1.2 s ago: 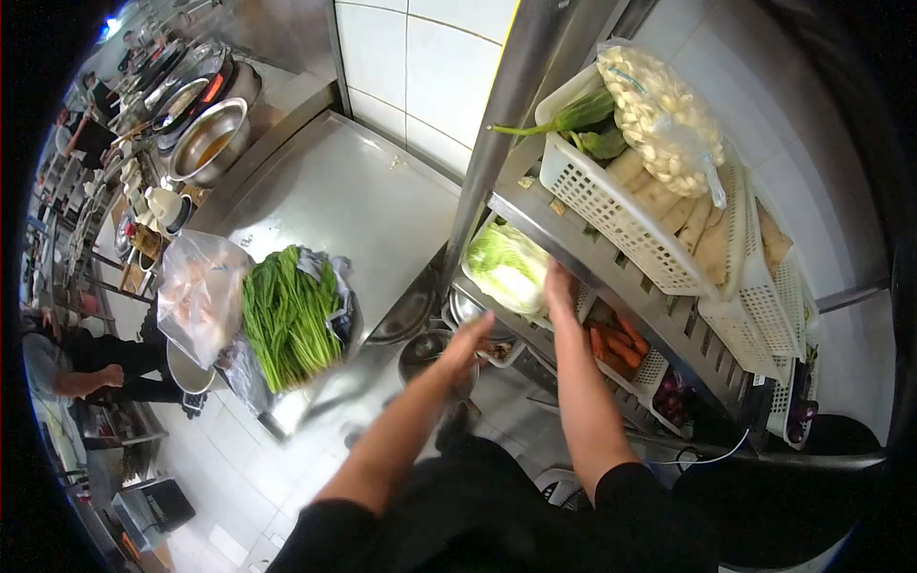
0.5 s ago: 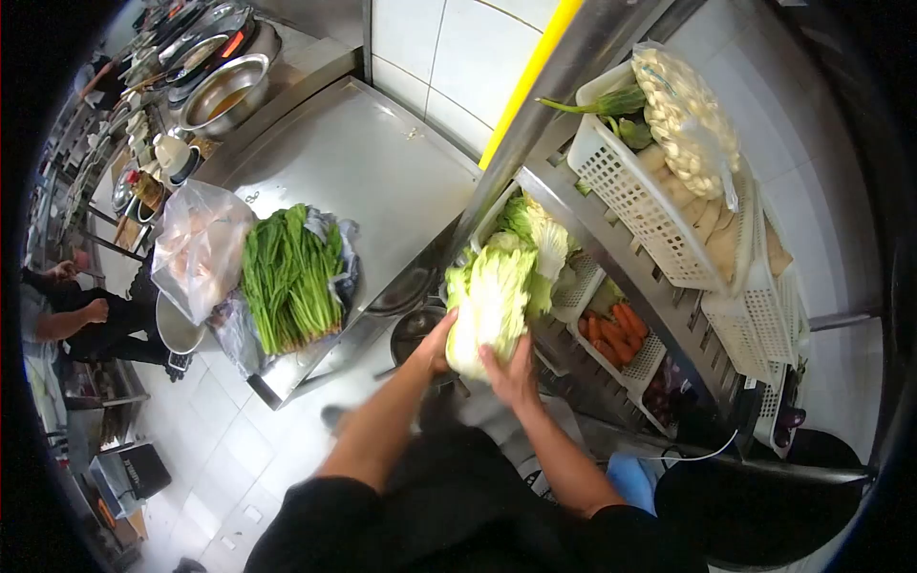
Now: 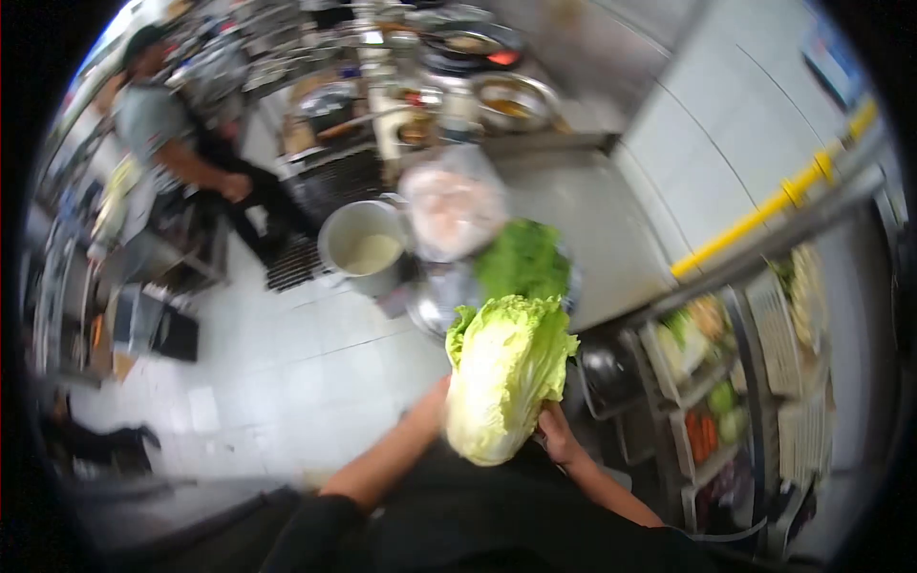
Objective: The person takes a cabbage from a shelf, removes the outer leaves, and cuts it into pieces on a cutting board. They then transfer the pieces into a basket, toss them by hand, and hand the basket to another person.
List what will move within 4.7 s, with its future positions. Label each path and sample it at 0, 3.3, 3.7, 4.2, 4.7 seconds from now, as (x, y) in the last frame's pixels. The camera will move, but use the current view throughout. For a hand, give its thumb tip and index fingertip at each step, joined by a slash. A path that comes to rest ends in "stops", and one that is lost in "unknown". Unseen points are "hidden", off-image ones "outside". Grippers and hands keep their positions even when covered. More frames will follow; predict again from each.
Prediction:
napa cabbage: (504, 375) (54, 329) (58, 315) (65, 292) (66, 268)
left hand: (472, 376)/(488, 364) (51, 347)/(61, 333) (58, 322)/(67, 314) (61, 294)/(67, 288) (62, 269)/(69, 268)
right hand: (534, 408)/(534, 378) (52, 336)/(56, 319) (51, 320)/(57, 307) (66, 295)/(67, 289) (63, 286)/(72, 280)

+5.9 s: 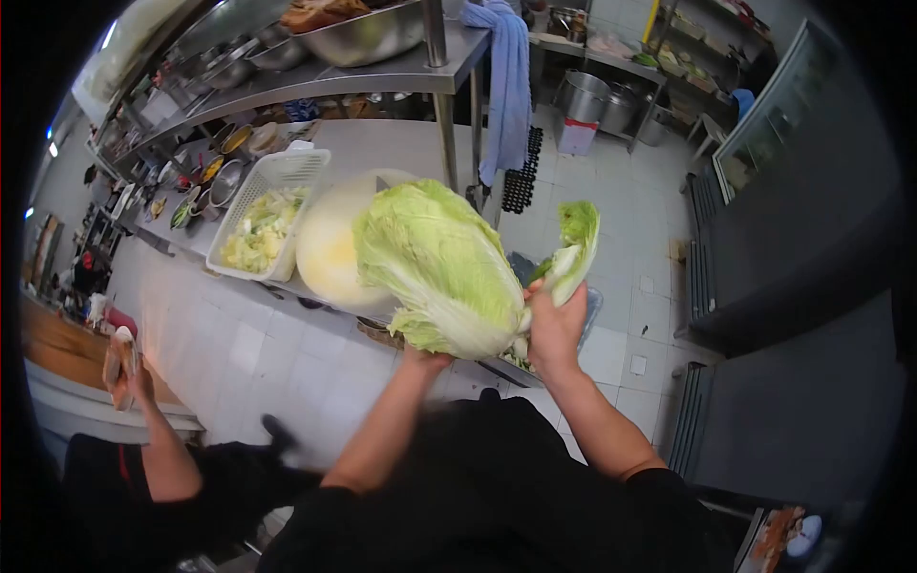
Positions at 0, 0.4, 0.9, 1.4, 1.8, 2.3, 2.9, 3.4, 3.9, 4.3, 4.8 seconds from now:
napa cabbage: (441, 269) (400, 252) (358, 232) (321, 245) (289, 212) (337, 222) (338, 220) (345, 213) (347, 223) stops
black-handled knife: (386, 220) (386, 220) (386, 220) (386, 220) (386, 220) (405, 245) (473, 224) (464, 225) (438, 275) (409, 320) (411, 296)
long red-handled knife: (459, 250) (459, 250) (459, 250) (459, 250) (459, 250) (459, 250) (459, 250) (459, 250) (450, 258) (442, 265) (438, 214)
outer cabbage leaf: (572, 252) (512, 296) hidden hidden hidden hidden hidden hidden hidden hidden hidden
outer cabbage leaf: hidden hidden hidden (468, 225) (458, 294) hidden hidden hidden hidden hidden hidden
left hand: (410, 293)/(442, 276) (370, 273)/(403, 254) (366, 261)/(371, 237) (280, 282)/(312, 237) (281, 232)/(283, 210) (317, 241)/(326, 190) (316, 242)/(332, 186) (322, 238)/(332, 181) (428, 247)/(452, 221) (461, 240)/(473, 236) (457, 181)/(474, 176)
right hand: (539, 286)/(553, 267) (518, 288)/(561, 273) (398, 265)/(399, 228) (481, 262)/(498, 232) (383, 265)/(402, 232) (410, 279)/(431, 258) (488, 224)/(500, 218) (486, 213)/(496, 218) (461, 292)/(470, 291) (417, 364)/(426, 348) (422, 330)/(435, 318)

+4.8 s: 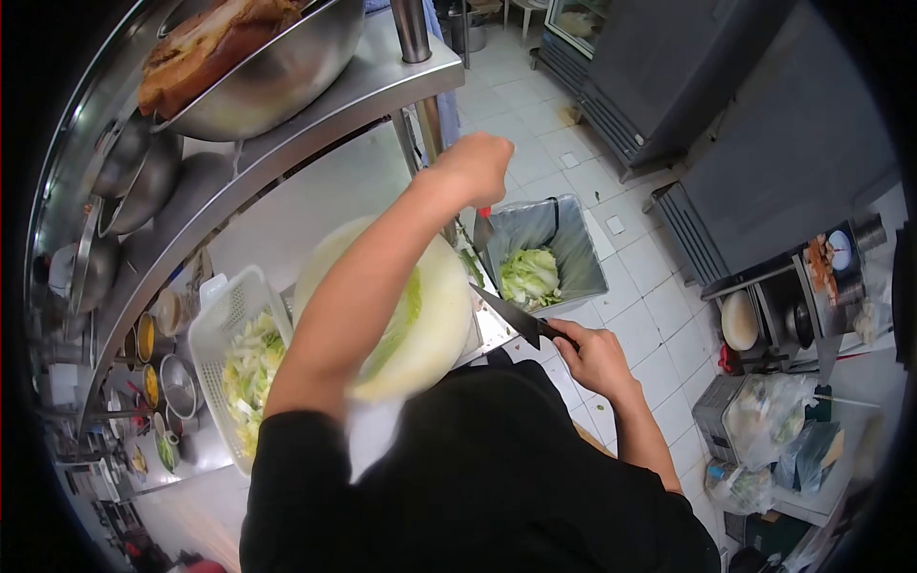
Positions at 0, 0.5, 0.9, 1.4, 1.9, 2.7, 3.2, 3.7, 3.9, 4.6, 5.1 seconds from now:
napa cabbage: (397, 315) (397, 315) (397, 315) (397, 315) (397, 315) (397, 315) (375, 316) (381, 315) (384, 311) (364, 318) (360, 325)
black-handled knife: (520, 321) (523, 312) (517, 312) (539, 293) (511, 296) (488, 265) (477, 251) stops
long red-handled knife: (481, 229) (462, 217) (468, 216) (483, 241) (481, 255) (456, 278) (411, 258) (396, 272) (402, 268) (453, 288) (388, 292)
left hand: (485, 182)/(494, 167) (464, 169)/(473, 162) (468, 169)/(480, 159) (478, 188)/(484, 179) (479, 181)/(489, 171) (493, 372)/(513, 333) (392, 318)/(352, 277) (396, 328)/(362, 285) (391, 328)/(356, 279) (375, 347)/(317, 283) (374, 348)/(322, 300)
right hand: (558, 339)/(554, 320) (555, 325)/(552, 308) (550, 326)/(547, 314) (572, 313)/(571, 297) (529, 302)/(530, 291) (467, 307)/(454, 301) (469, 299)/(471, 281) (447, 309)/(454, 301) (444, 299)/(453, 291) (500, 323)/(507, 315) (446, 318)/(458, 307)

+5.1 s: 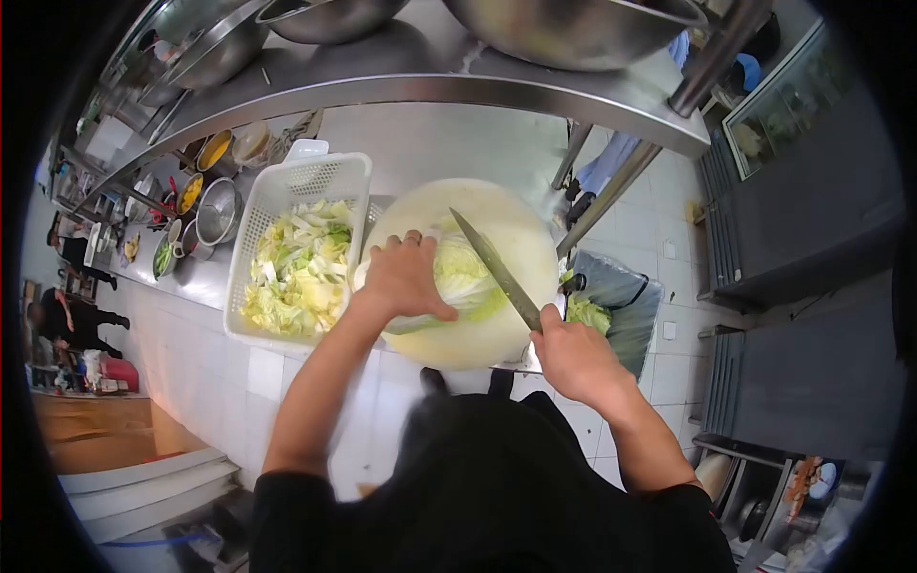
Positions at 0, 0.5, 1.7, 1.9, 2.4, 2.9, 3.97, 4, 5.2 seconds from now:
napa cabbage: (441, 279) (427, 276) (422, 280) (416, 280) (416, 282) (409, 283) (387, 283) (387, 282) (406, 275)
long red-handled knife: (500, 274) (490, 301) (475, 308) (481, 298) (455, 292) (466, 317) (450, 315) (452, 314) (443, 284)
left hand: (446, 311)/(425, 235) (442, 311)/(422, 237) (423, 317)/(401, 247) (421, 308)/(401, 227) (406, 324)/(383, 257) (411, 326)/(382, 259) (384, 282)/(369, 264) (384, 282)/(369, 264) (407, 275)/(389, 255)
right hand: (537, 332)/(551, 329) (494, 320)/(508, 314) (481, 327)/(495, 323) (495, 325)/(511, 325) (499, 359)/(518, 356) (470, 329)/(486, 326) (452, 330)/(468, 325) (452, 329)/(468, 325) (481, 343)/(499, 336)

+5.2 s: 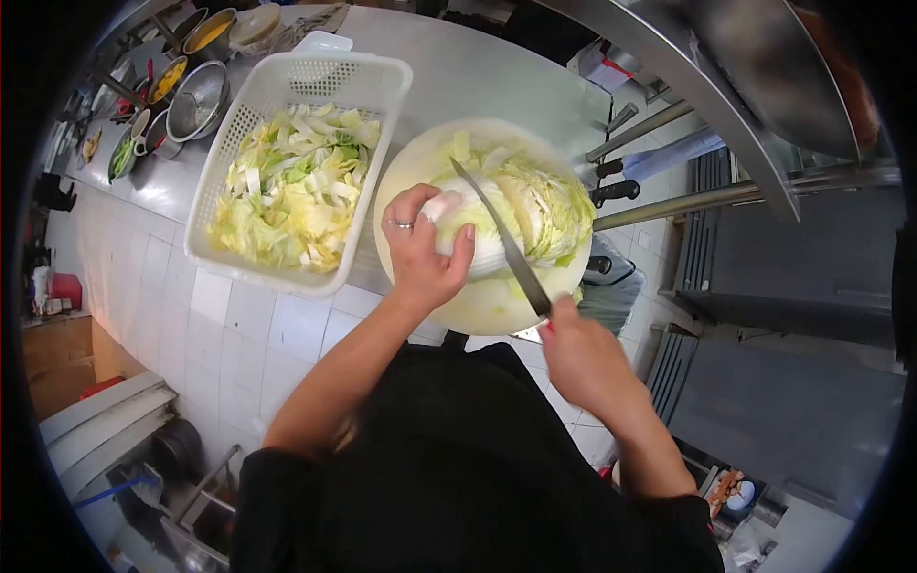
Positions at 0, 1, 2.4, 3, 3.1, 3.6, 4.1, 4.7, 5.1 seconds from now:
long red-handled knife: (509, 246) (511, 253) (483, 283) (514, 234) (513, 245) (491, 253) (480, 281) (480, 238) (495, 235)
left hand: (467, 226)/(454, 196) (442, 221)/(441, 188) (464, 224)/(454, 200) (445, 213)/(445, 194) (445, 215)/(445, 194) (451, 215)/(448, 196) (451, 211)/(446, 194) (443, 208)/(443, 196) (433, 212)/(441, 191)
right hand: (545, 325)/(562, 319) (545, 328)/(561, 322) (481, 292)/(499, 288) (549, 328)/(569, 327) (549, 340)/(571, 339) (523, 331)/(541, 328) (484, 301)/(500, 294) (509, 308)/(525, 303) (533, 331)/(551, 325)

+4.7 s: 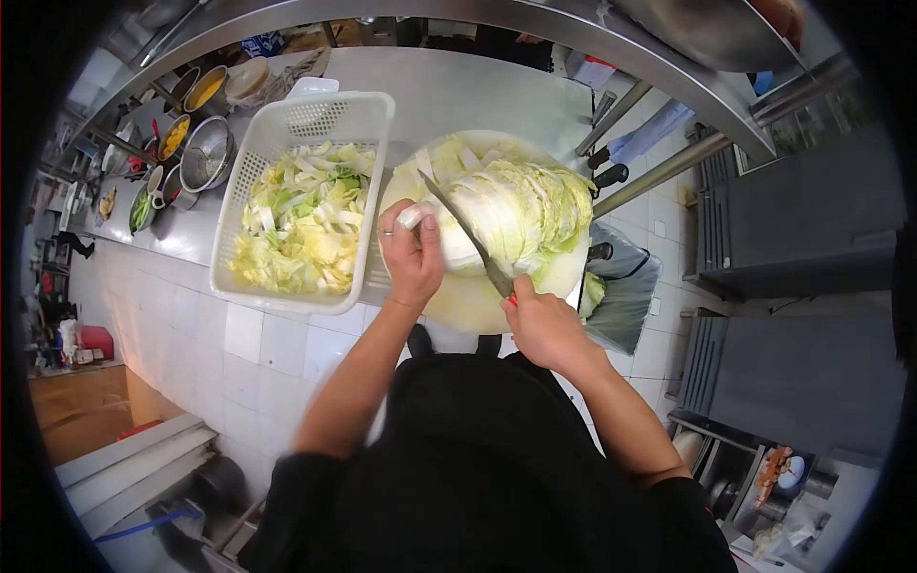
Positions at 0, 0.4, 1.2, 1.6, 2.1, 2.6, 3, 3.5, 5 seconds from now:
napa cabbage: (476, 223) (472, 222) (476, 219) (473, 222) (476, 218) (484, 217) (498, 216) stops
long red-handled knife: (471, 239) (476, 231) (480, 254) (474, 277) (470, 276) (474, 270) (461, 250) (445, 254) (436, 252)
cabbage root end: hidden hidden hidden hidden (425, 238) (437, 236) (406, 259) (396, 273) (417, 293)
left hand: (432, 216)/(430, 206) (424, 222)/(427, 201) (430, 227)/(435, 201) (430, 226)/(432, 200) (402, 229)/(401, 204) (401, 185)/(392, 175) (396, 231)/(376, 211) (406, 273)/(374, 247) (406, 277)/(397, 246)
right hand: (507, 300)/(524, 294) (525, 314)/(543, 307) (528, 336)/(548, 331) (482, 293)/(496, 289) (478, 295)/(491, 286) (488, 293)/(498, 285) (500, 303)/(510, 298) (489, 317)/(504, 313) (475, 305)/(490, 298)

